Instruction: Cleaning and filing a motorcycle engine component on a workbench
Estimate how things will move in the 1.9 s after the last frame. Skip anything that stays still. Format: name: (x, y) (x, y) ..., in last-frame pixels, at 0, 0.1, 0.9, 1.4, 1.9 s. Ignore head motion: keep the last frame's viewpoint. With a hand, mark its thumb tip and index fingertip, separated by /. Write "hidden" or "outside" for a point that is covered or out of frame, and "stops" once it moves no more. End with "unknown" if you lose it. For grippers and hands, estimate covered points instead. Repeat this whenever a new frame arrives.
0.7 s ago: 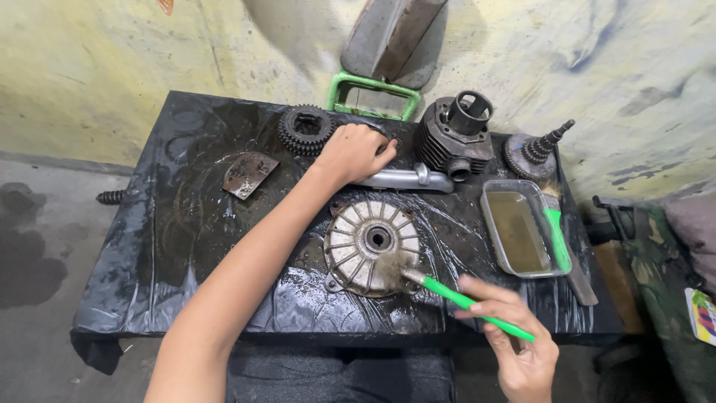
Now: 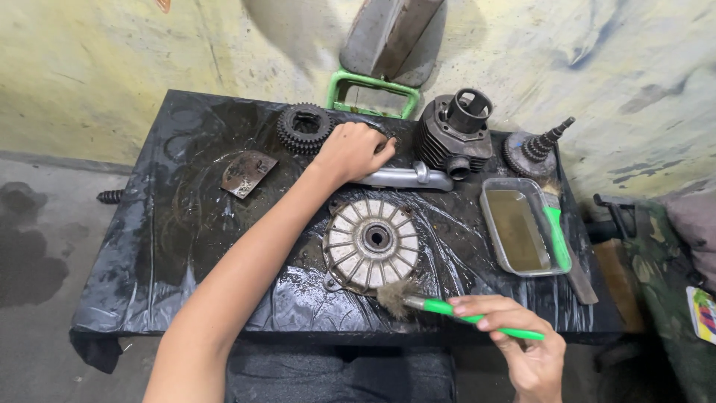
green-handled round brush: (459, 312) (462, 305) (469, 311) (471, 293) (480, 277)
right hand: (493, 331)/(480, 331) (500, 326)/(487, 324) (507, 336)/(493, 334) (510, 319)/(494, 313) (516, 299)/(505, 293)

